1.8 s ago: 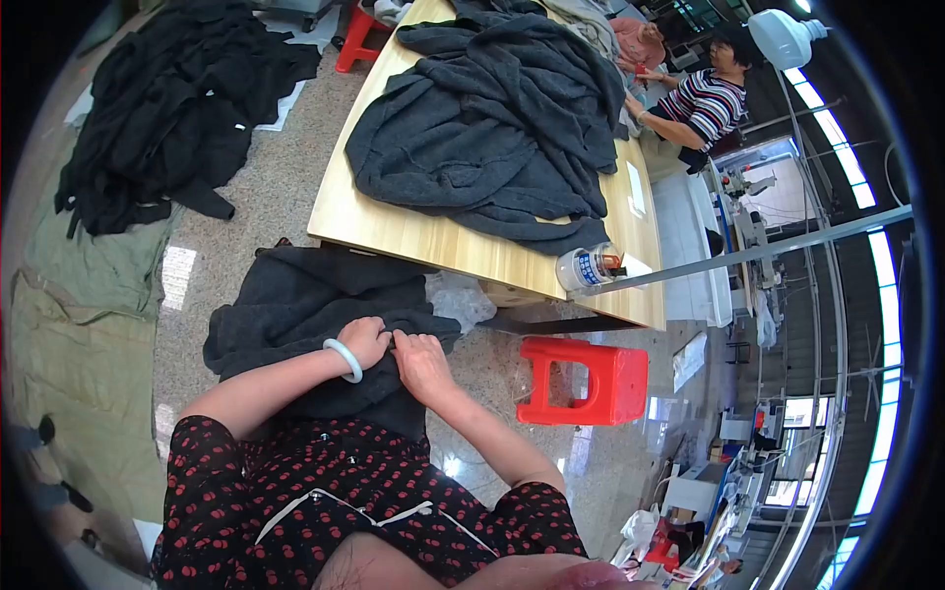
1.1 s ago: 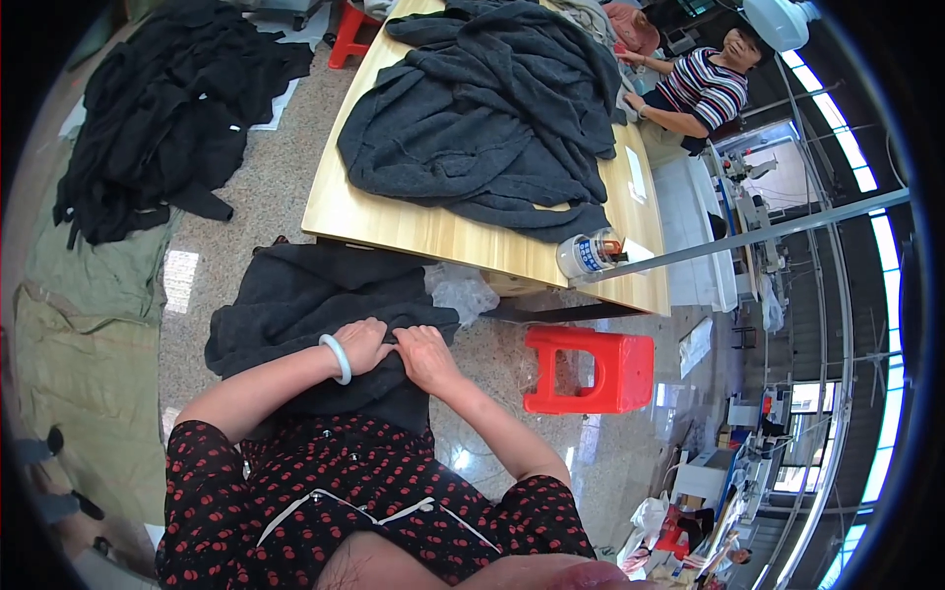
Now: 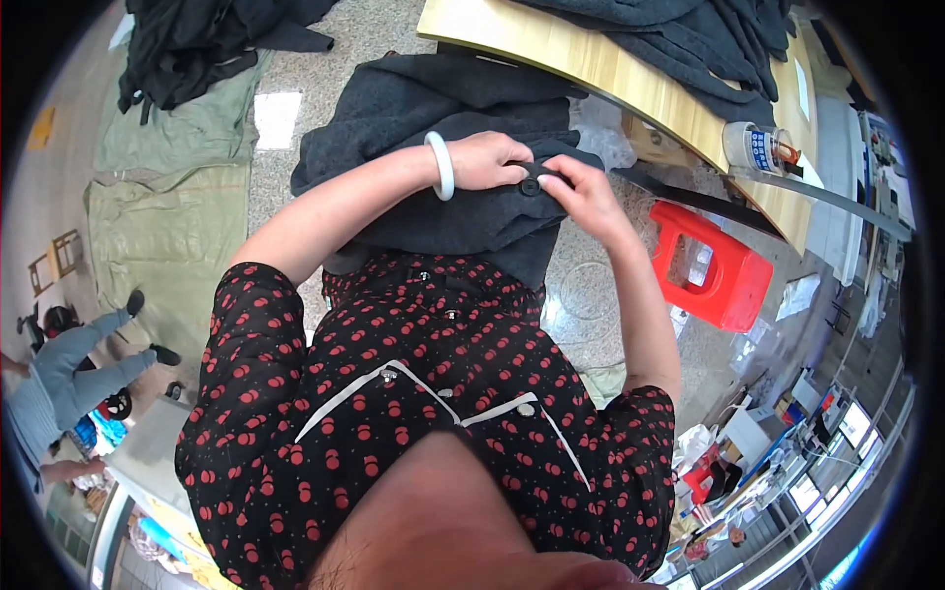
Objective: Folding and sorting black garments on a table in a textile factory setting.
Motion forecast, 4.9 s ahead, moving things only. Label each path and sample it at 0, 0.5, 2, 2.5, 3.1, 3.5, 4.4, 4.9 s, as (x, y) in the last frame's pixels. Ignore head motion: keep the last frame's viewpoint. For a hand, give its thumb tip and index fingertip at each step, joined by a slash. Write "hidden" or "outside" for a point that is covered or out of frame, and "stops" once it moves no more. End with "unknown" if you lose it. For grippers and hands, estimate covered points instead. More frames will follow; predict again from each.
dark grey buttoned cardigan: (443, 140) (434, 154) (427, 139) (425, 133) (402, 155) (403, 158) (439, 142) (429, 136)
left hand: (523, 179)/(516, 177) (432, 149)/(422, 157) (440, 180)/(427, 171) (436, 180)/(443, 171) (350, 174)/(341, 187) (360, 198)/(359, 197) (362, 211)/(357, 196) (365, 199)/(367, 197)
right hand: (542, 182)/(544, 176) (489, 173)/(490, 157) (458, 177)/(456, 161) (469, 178)/(464, 169) (400, 188)/(403, 173) (372, 215)/(370, 204) (377, 203)/(380, 201) (382, 194)/(379, 183)

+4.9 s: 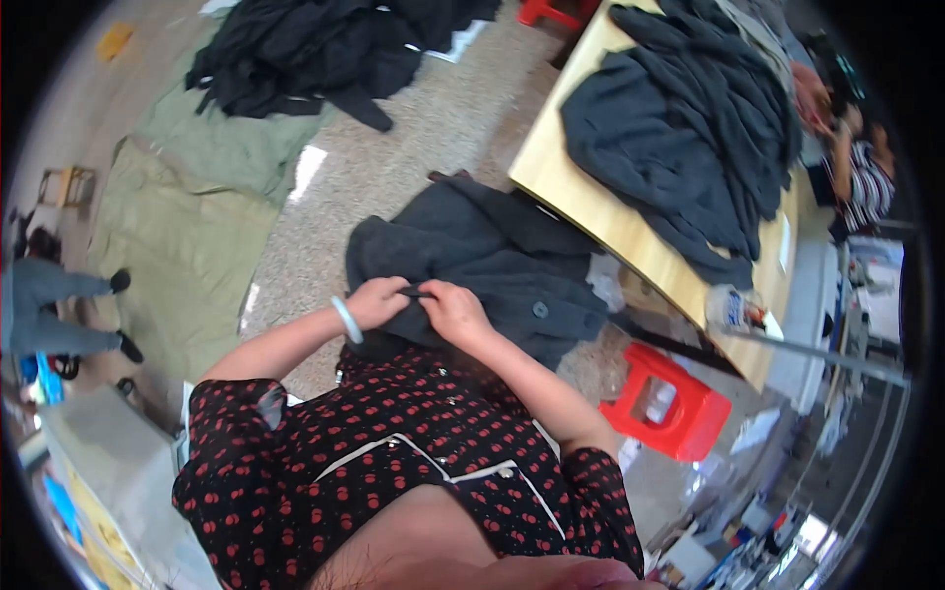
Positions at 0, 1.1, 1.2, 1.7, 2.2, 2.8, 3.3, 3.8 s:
dark grey buttoned cardigan: (475, 263) (481, 268) (484, 273) (460, 206) outside hidden hidden hidden
dark grey buttoned cardigan: (716, 111) (716, 111) (716, 111) (716, 111) (716, 111) (751, 112) (782, 140) (758, 167)
left hand: (406, 300)/(405, 297) (405, 331)/(433, 270) (402, 340)/(439, 286) (393, 60)/(401, 67) outside unknown
right hand: (424, 301)/(423, 290) (445, 325)/(445, 312) (448, 329)/(445, 317) (591, 276)/(580, 265) (648, 215)/(641, 210) (716, 104)/(725, 103) (683, 172)/(684, 154) (702, 175)/(713, 168)

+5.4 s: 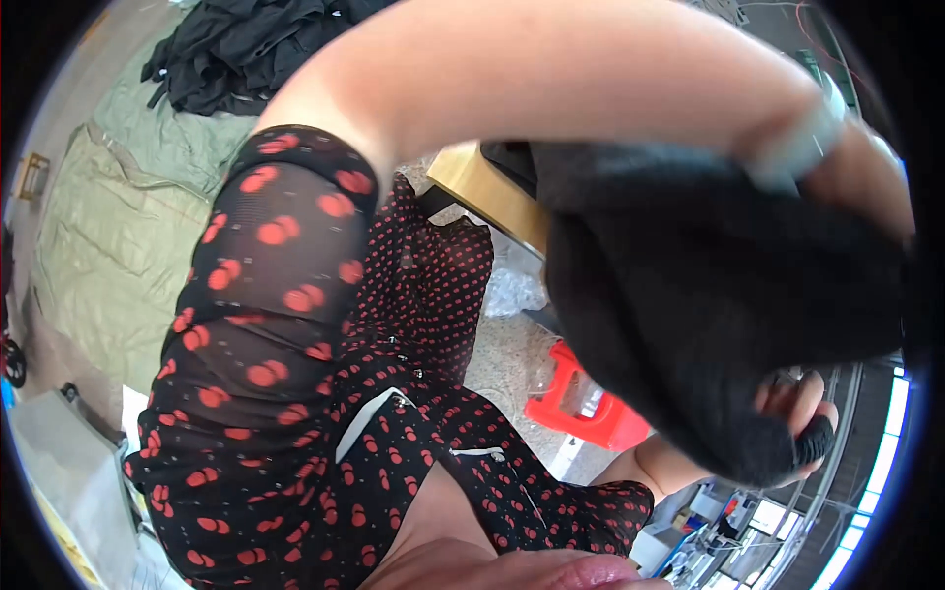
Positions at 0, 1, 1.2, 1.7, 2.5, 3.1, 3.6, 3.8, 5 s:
dark grey buttoned cardigan: (694, 295) (415, 286) (416, 289) (425, 304) (489, 326) (422, 303) (423, 298) (451, 309) (475, 321)
right hand: (824, 411)/(815, 358) (350, 282)/(352, 265) (372, 314)/(372, 304) (463, 339)/(475, 323) (566, 323)/(566, 301) (444, 348)/(445, 342) (443, 323)/(443, 317) (409, 308)/(406, 311) (488, 376)/(489, 370)

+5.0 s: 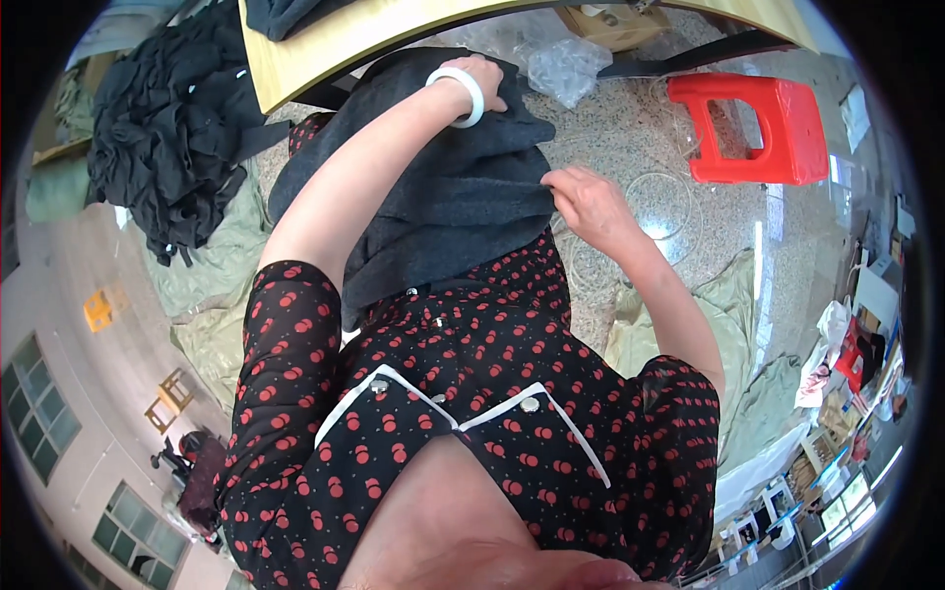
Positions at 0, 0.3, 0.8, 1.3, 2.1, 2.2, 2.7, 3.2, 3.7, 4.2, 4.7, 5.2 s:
dark grey buttoned cardigan: (428, 177) (429, 178) (415, 181) (419, 181) (411, 183) (412, 184) (408, 185) (391, 189) (387, 198) (386, 199) (404, 186) (409, 186)
left hand: (501, 102)/(485, 87) (481, 105)/(480, 98) (512, 65)/(496, 63) (527, 48)/(516, 54) (533, 76)/(517, 65) (528, 75)/(519, 66) (524, 82)/(528, 71) (526, 87)/(514, 74) (365, 243)/(353, 239) (332, 218)/(324, 203) (305, 248)/(302, 244) (448, 137)/(440, 134)
right hand: (556, 192)/(551, 185) (545, 187)/(543, 182) (560, 97)/(550, 83) (551, 76)/(546, 58) (555, 73)/(550, 51) (554, 75)/(551, 54) (562, 82)/(555, 66) (565, 71)/(546, 69) (642, 55)/(618, 43) (653, 44)/(630, 30) (575, 96)/(577, 93) (480, 158)/(474, 135)

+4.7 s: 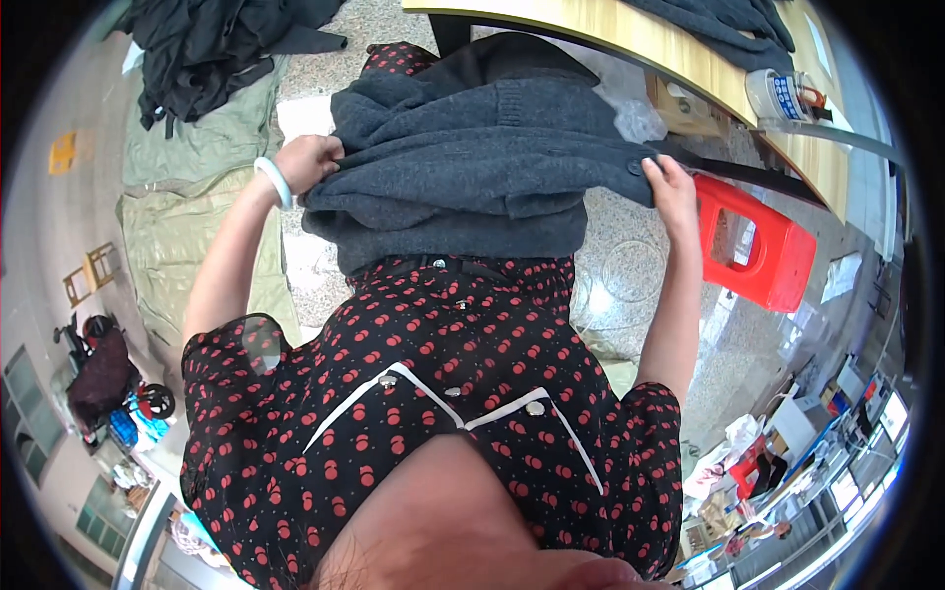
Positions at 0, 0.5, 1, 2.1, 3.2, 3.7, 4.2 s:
left hand: (333, 165)/(331, 160) (538, 135)/(525, 127) (549, 164)/(540, 148) (552, 165)/(540, 152) (531, 153)/(514, 146) (466, 157)/(448, 153) (468, 143)/(457, 148)
right hand: (652, 161)/(651, 158) (559, 169)/(565, 147) (565, 175)/(562, 166) (568, 172)/(572, 157) (568, 157)/(571, 153) (475, 177)/(480, 160) (475, 164)/(474, 152)

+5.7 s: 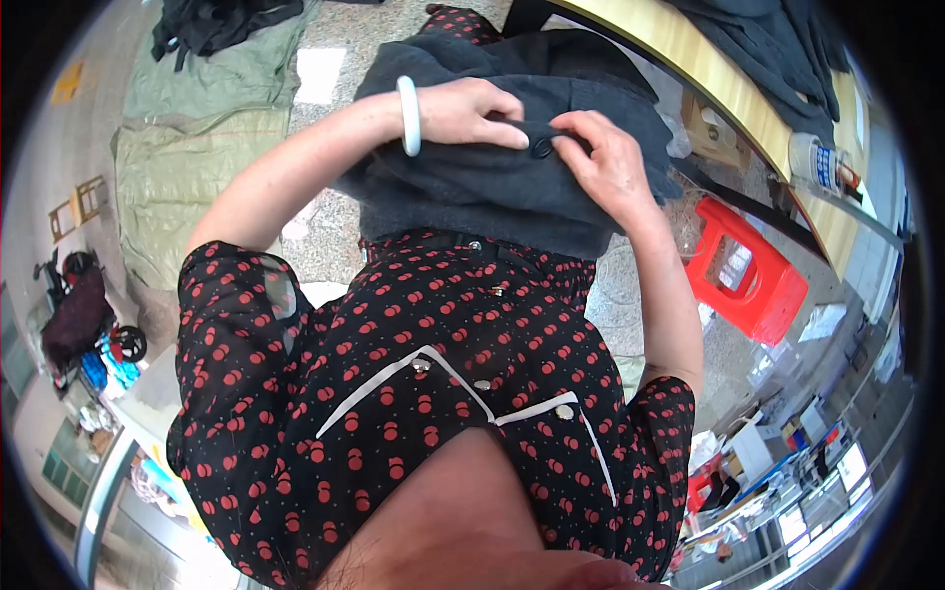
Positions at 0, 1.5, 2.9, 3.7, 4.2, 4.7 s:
dark grey buttoned cardigan: (502, 147) (512, 130) (502, 115) (500, 140) (503, 136) (457, 90)
left hand: (520, 137)/(501, 130) (448, 128)/(429, 133) (440, 148)/(440, 134) (438, 142)/(442, 135) (467, 113)/(483, 88) outside
right hand: (565, 139)/(563, 122) (452, 152)/(451, 141) (462, 141)/(463, 131) (470, 137)/(470, 113) (535, 139)/(548, 88) (639, 106)/(643, 87)

